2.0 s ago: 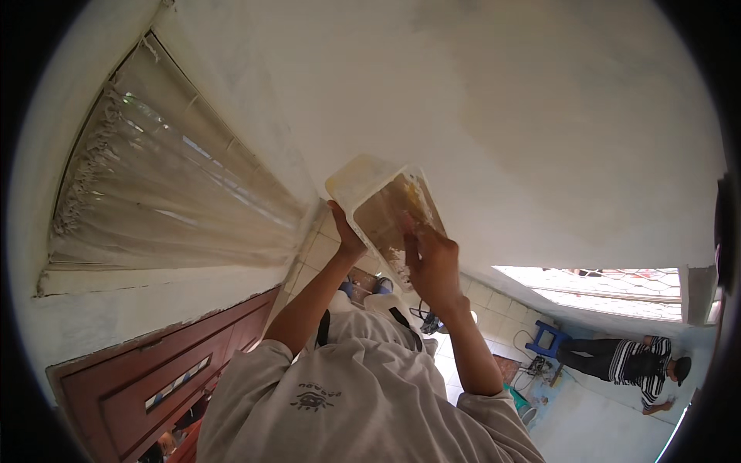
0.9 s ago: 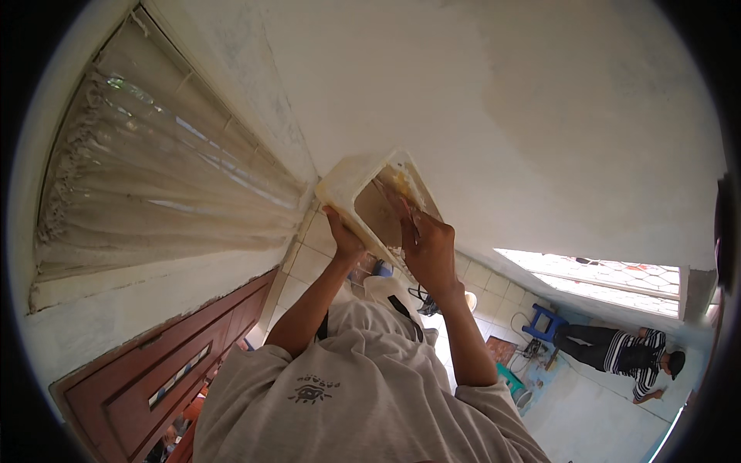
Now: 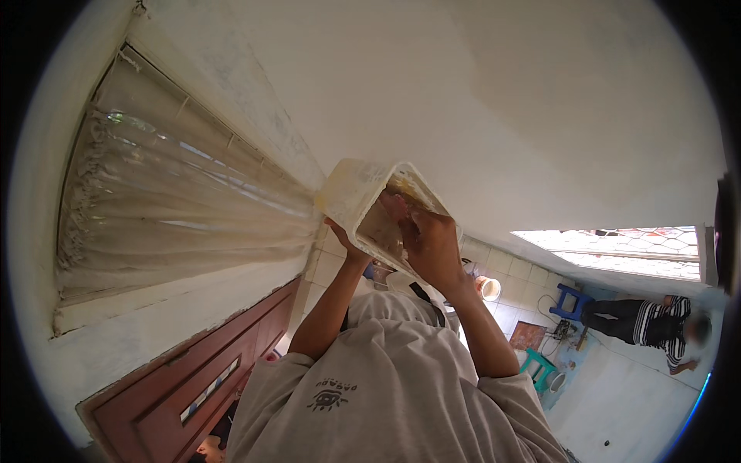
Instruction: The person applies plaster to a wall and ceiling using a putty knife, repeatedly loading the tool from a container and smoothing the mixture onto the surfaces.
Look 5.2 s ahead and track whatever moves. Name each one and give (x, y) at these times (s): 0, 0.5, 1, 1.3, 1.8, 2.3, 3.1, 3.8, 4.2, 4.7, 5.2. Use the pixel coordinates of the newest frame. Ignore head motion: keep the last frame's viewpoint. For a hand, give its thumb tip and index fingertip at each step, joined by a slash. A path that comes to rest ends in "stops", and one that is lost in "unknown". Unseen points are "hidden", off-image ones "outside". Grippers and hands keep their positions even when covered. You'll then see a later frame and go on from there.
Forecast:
translucent plastic plaster tub: (382, 211) (377, 220) (384, 227) (383, 229) (427, 213) (518, 199) (494, 213) (485, 221) (482, 227) (489, 222) (498, 221)
red plastic putty scraper: (395, 208) (390, 224) (399, 240) (403, 243) (517, 230) (683, 234) hidden hidden hidden hidden hidden
left hand: (320, 217)/(357, 184) (328, 220)/(363, 196) (332, 221)/(366, 199) (372, 233)/(382, 206) (394, 200)/(421, 185) (493, 184)/(517, 179) (467, 194)/(491, 191) (453, 205)/(478, 200) (449, 206)/(477, 203) (457, 204)/(487, 201) (467, 201)/(496, 200)
right hand: (405, 219)/(403, 212) (399, 234)/(397, 232) (407, 251)/(409, 254) (414, 257)/(417, 250) (534, 249)/(528, 232) (681, 259)/(681, 237) unknown

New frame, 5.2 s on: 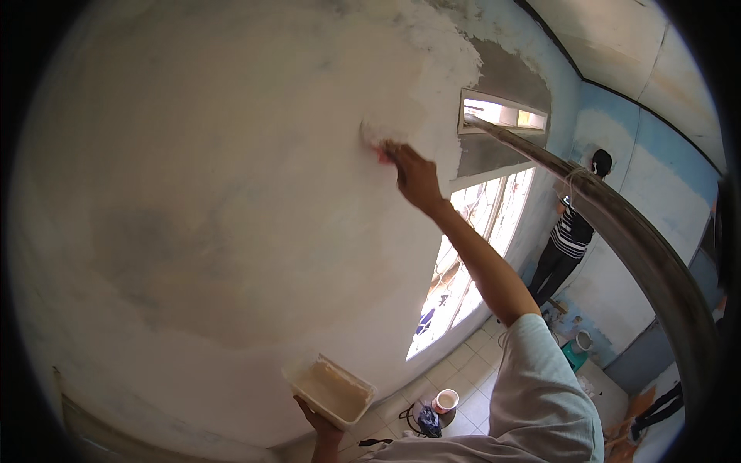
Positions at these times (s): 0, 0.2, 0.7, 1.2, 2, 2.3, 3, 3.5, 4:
red plastic putty scraper: (377, 144) (394, 173) (410, 72) (443, 44) (417, 20) (391, 127) (370, 126) (441, 38) (417, 137)
right hand: (403, 163)/(386, 145) (418, 185)/(395, 171) (428, 88)/(421, 79) (448, 58)/(440, 43) (437, 33)/(425, 18) (415, 145)/(397, 132) (398, 145)/(378, 125) (454, 50)/(446, 40) (436, 155)/(418, 137)

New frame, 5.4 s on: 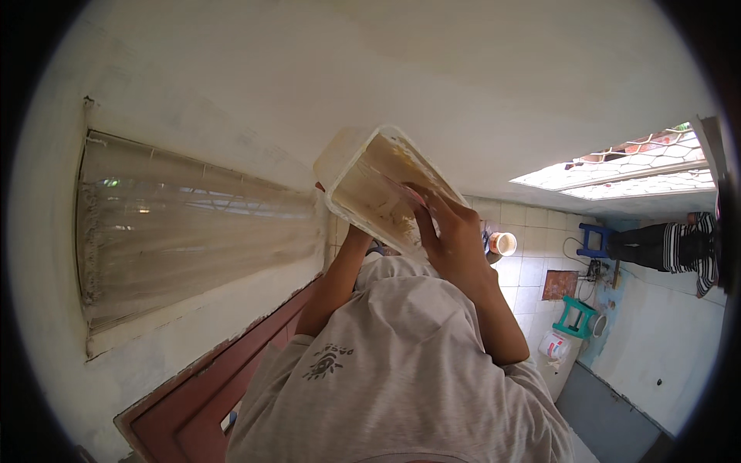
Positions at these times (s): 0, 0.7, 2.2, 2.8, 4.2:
translucent plastic plaster tub: (382, 188) (368, 194) hidden hidden (394, 195)
red plastic putty scraper: (408, 194) (371, 184) (341, 219) (342, 233) (481, 179)
left hand: (337, 178)/(380, 156) (307, 205)/(340, 171) unknown
right hand: (419, 207)/(411, 190) (382, 195)/(375, 177) (363, 233)/(353, 214) (354, 248)/(336, 231) (493, 200)/(488, 185)

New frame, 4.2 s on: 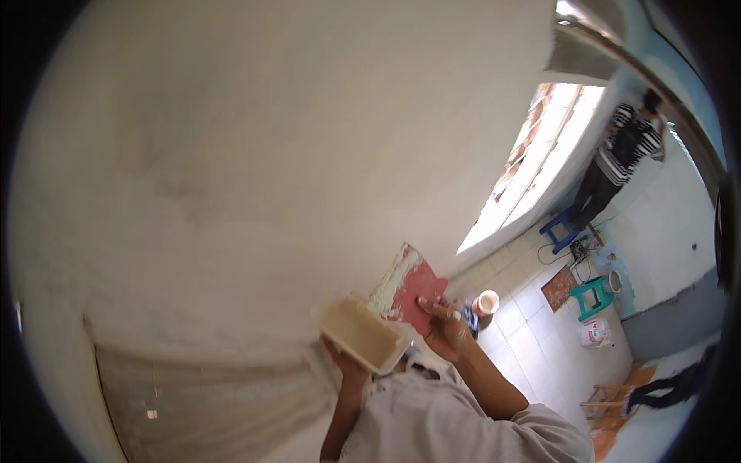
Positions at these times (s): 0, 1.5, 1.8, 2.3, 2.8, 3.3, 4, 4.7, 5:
translucent plastic plaster tub: (362, 333) (386, 289) (391, 294) (399, 292) (394, 283) (397, 296) (408, 292) (401, 285) (386, 292)
red plastic putty scraper: (410, 289) outside (485, 29) outside (529, 1) outside outside hidden outside
left hand: (322, 337)/(342, 313) (351, 300)/(367, 277) (357, 302)/(375, 281) (360, 300)/(378, 278) (353, 291)/(372, 271) (360, 297)/(379, 276) (365, 293)/(385, 273) (357, 290)/(377, 267) (343, 299)/(363, 276)
right hand: (427, 297)/(419, 289) outside (499, 55)/(492, 30) outside (542, 22)/outside outside outside unknown

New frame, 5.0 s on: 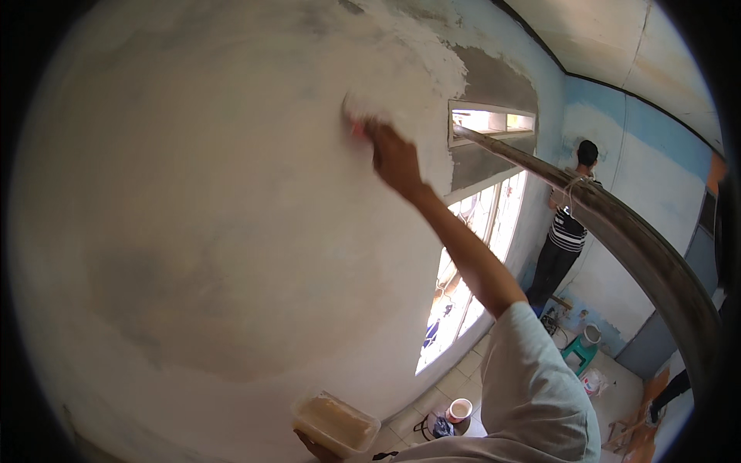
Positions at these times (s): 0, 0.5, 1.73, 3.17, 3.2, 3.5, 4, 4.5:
translucent plastic plaster tub: (336, 424) (337, 421) (344, 421) (344, 426) (341, 427) (304, 452) outside outside
red plastic putty scraper: (357, 120) (452, 74) (452, 97) (372, 303) (371, 314) (326, 408) (288, 460) (289, 457)
left hand: (296, 431)/(313, 411) (299, 432)/(317, 414) (307, 429)/(326, 412) (303, 438)/(321, 420) (301, 438)/(319, 420) outside/(277, 440) outside outside/(285, 459)
right hand: (378, 143)/(364, 124) (456, 88)/(453, 76) (451, 118)/(447, 105) (384, 312)/(377, 303) (381, 320)/(377, 314) (345, 400)/(342, 400) (303, 462)/(293, 459) (296, 459)/(294, 458)

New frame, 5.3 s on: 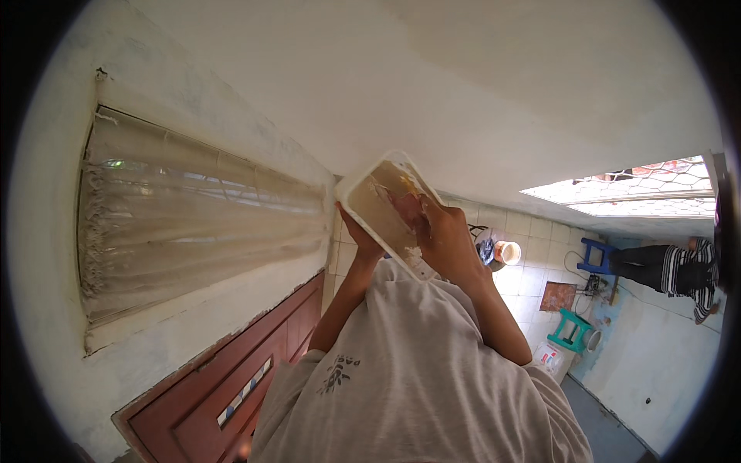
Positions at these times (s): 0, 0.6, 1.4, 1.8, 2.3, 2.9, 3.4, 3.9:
translucent plastic plaster tub: (388, 210) (375, 213) (397, 204) (417, 198) (426, 167) (434, 187) (424, 183) (414, 179)
red plastic putty scraper: (404, 206) (381, 214) (477, 202) (532, 200) hidden (643, 118) hidden hidden
left hand: (338, 205)/(377, 182) (339, 204)/(375, 188) (356, 193)/(386, 181) (389, 188)/(410, 171) (395, 175)/(416, 152) (397, 188)/(424, 172) unknown
right hand: (423, 228)/(408, 210) (394, 223)/(393, 203) (493, 213)/(489, 205) (551, 214)/(539, 193) unknown

